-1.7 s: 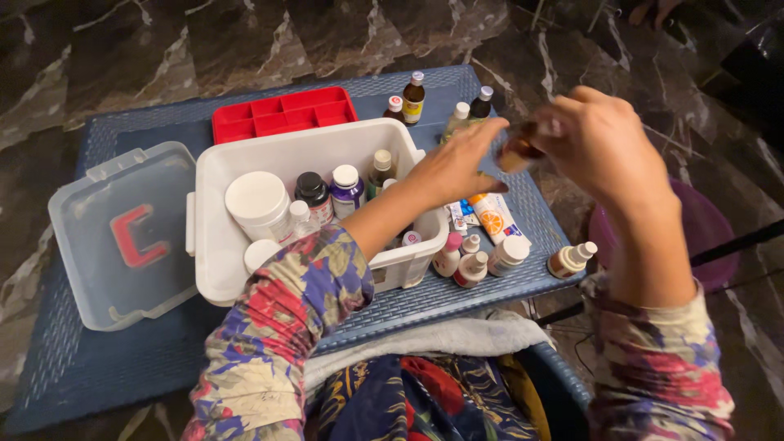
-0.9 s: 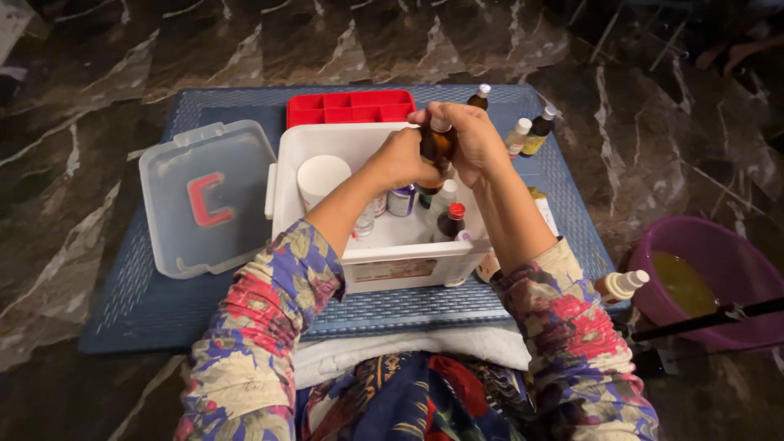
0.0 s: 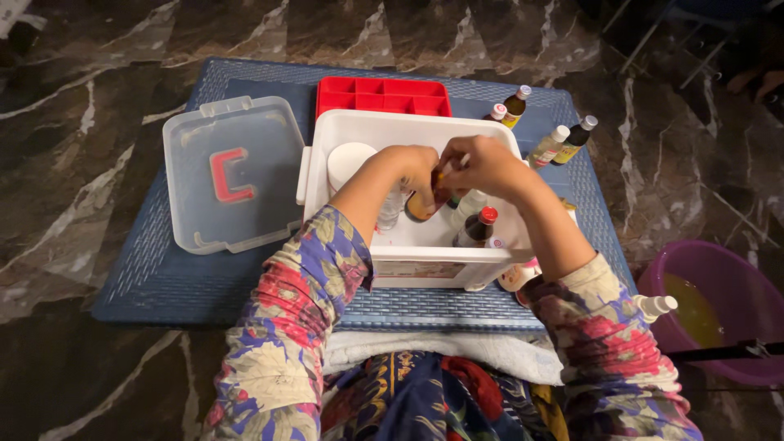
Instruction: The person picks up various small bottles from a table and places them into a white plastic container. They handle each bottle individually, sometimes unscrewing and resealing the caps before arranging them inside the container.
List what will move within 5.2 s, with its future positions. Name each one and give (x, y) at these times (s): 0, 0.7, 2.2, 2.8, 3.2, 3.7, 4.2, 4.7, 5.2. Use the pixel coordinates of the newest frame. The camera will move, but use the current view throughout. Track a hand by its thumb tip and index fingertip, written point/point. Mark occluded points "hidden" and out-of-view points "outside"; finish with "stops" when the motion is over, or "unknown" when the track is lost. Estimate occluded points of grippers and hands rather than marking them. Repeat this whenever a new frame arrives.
white pill bottle with green and blue label: (578, 281) (578, 281) (578, 281) (575, 281) (557, 131) (454, 114) (458, 124) (458, 113) (463, 119)
left hand: (427, 213)/(428, 192) (420, 184)/(421, 168) (474, 194)/(459, 202) (474, 192)/(468, 196) (485, 172)/(485, 123) (459, 146)/(445, 107) (460, 156)/(452, 130) (464, 142)/(449, 119) (464, 150)/(453, 128)
right hand: (446, 181)/(443, 169) (421, 195)/(420, 181) (572, 237)/(577, 226) (578, 294)/(583, 274) (555, 150)/(582, 109) (461, 82)/(452, 89) (464, 93)/(447, 87) (475, 89)/(461, 68) (479, 87)/(465, 70)

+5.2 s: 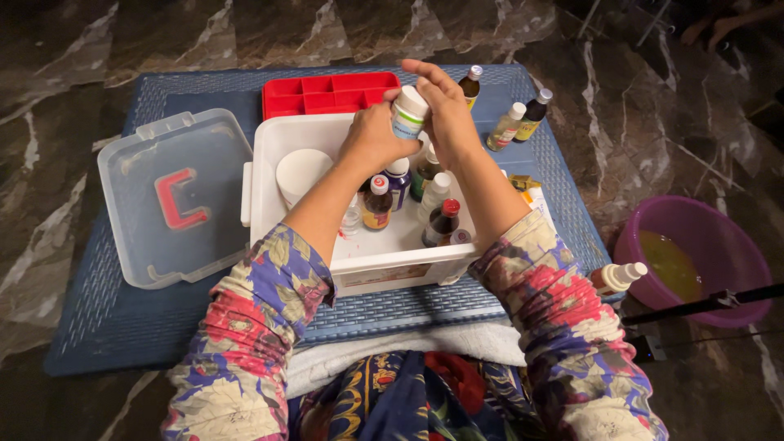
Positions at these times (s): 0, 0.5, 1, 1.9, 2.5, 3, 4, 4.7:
white pill bottle with green and blue label: (409, 114) (414, 114) (417, 130) (421, 107) (431, 176) (409, 209) (413, 202) (413, 202)
left hand: (416, 145)/(403, 123) (424, 146)/(422, 132) (422, 148)/(431, 119) (424, 137)/(414, 104) (416, 208)/(416, 180) (388, 201)/(399, 180) (493, 161)/(503, 111) (523, 160)/(535, 124)
right hand: (420, 79)/(403, 62) (406, 94)/(393, 78) (433, 99)/(398, 70) (398, 90)/(396, 75) (440, 190)/(429, 158) (416, 220)/(412, 196) (518, 128)/(520, 103) (560, 99)/(559, 75)

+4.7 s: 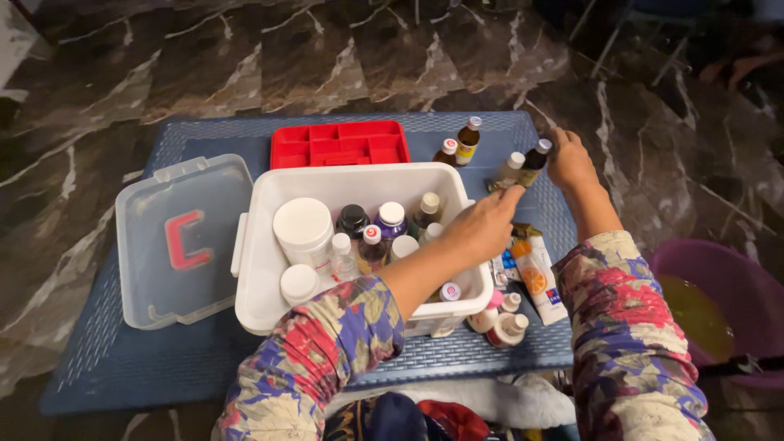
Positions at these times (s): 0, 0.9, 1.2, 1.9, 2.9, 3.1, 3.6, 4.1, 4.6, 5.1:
dark syrup bottle with yellow-green label: (533, 164) (544, 150) (541, 140) (368, 168) (366, 173) (376, 169) (392, 187) (398, 180) (397, 196) (396, 186)
left hand: (508, 224)/(519, 188) (515, 215)/(518, 173) (507, 201)/(496, 147) (386, 189)/(379, 168) (390, 189)/(385, 167) (400, 192)/(385, 174) (407, 212)/(404, 187) (411, 205)/(396, 177) (413, 222)/(408, 191) (416, 213)/(405, 189)
right hand: (554, 154)/(552, 130) (563, 140)/(562, 123) (555, 120)/(559, 102) (342, 132)/(337, 133) (341, 155)/(339, 124) (349, 140)/(353, 124) (375, 133)/(378, 119) (385, 125)/(394, 111) (381, 144)/(380, 126) (377, 133)/(381, 121)

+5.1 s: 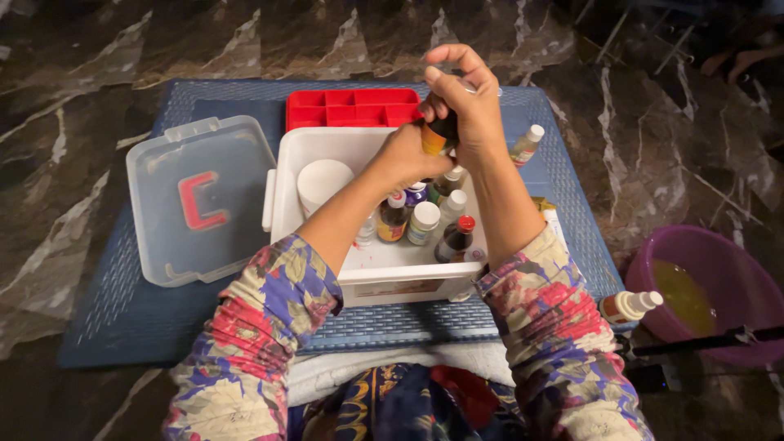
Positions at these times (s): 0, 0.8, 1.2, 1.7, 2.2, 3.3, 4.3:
dark syrup bottle with yellow-green label: (440, 132) (451, 163) (461, 182) (437, 219) (428, 236) (421, 241) (419, 236)
left hand: (454, 162)/(442, 140) (446, 205)/(435, 176) (444, 224)/(440, 187) (416, 164)/(420, 163) (412, 226)/(406, 222) (413, 242)/(401, 235) (418, 240)/(403, 238)
right hand: (431, 74)/(435, 63) (450, 179)/(446, 137) (453, 198)/(457, 156) (436, 234)/(428, 196) (434, 252)/(423, 222) (426, 250)/(412, 223) (544, 231)/(544, 208)

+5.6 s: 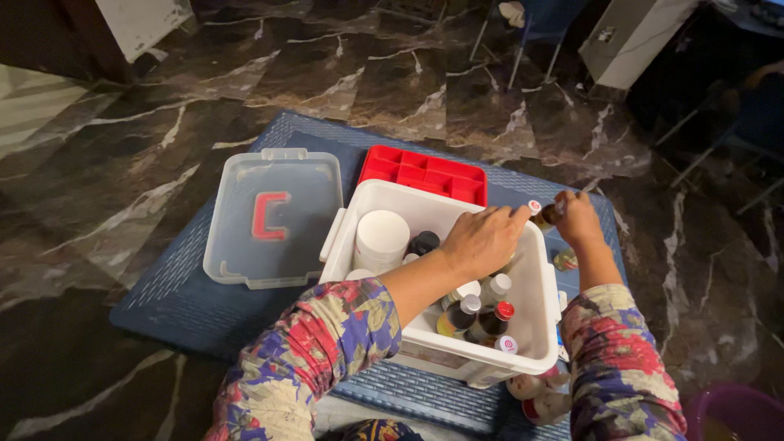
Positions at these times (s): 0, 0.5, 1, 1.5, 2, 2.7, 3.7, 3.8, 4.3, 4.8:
brown syrup bottle with bright yellow label: (550, 216) (583, 200) (520, 196) (507, 211) (511, 217) (497, 242) (498, 205) stops
left hand: (512, 234)/(523, 213) (507, 226)/(519, 207) (535, 223)/(511, 179) (515, 241)/(515, 228) (519, 243)/(512, 224) (500, 262)/(508, 227) (501, 234)/(481, 206) (498, 230)/(484, 199) (493, 236)/(485, 217) (494, 230)/(485, 207)
right hand: (555, 212)/(558, 200) (598, 195)/(603, 181) (530, 170)/(543, 162) (510, 162)/(519, 154) (515, 168)/(519, 150) (497, 198)/(493, 183) (507, 162)/(499, 156) (511, 171)/(494, 155) (515, 160)/(494, 144) (516, 163)/(497, 145)

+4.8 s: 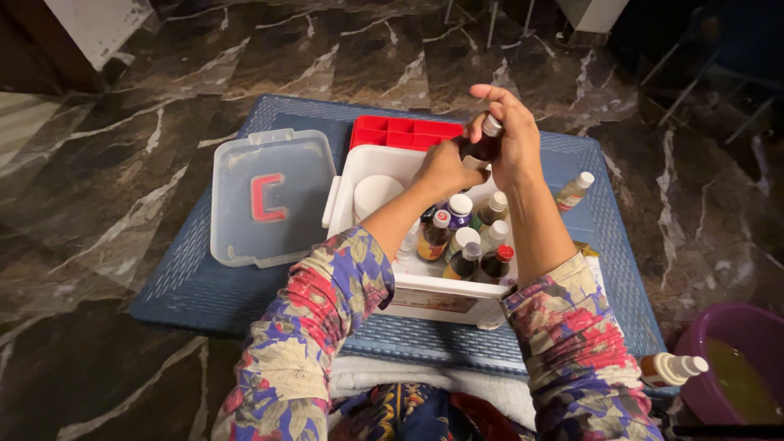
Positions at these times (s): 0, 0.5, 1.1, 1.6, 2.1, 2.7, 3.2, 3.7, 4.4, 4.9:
brown syrup bottle with bright yellow label: (481, 147) (477, 147) (485, 159) (467, 183) (446, 226) (434, 256) (428, 259) (430, 261) (435, 255) (435, 255)
left hand: (483, 175)/(472, 155) (487, 171)/(476, 161) (502, 187)/(501, 172) (470, 217)/(467, 200) (450, 239)/(457, 221) (433, 241)/(436, 235) (438, 251)/(438, 241) (440, 252)/(436, 244) (517, 192)/(510, 169) (521, 161)/(521, 137)
right hand: (495, 102)/(476, 88) (475, 107)/(476, 105) (486, 116)/(485, 105) (475, 161)/(481, 152) (471, 213)/(468, 203) (451, 248)/(442, 230) (446, 257)/(445, 243) (447, 260)/(445, 242) (590, 162)/(592, 133) unknown

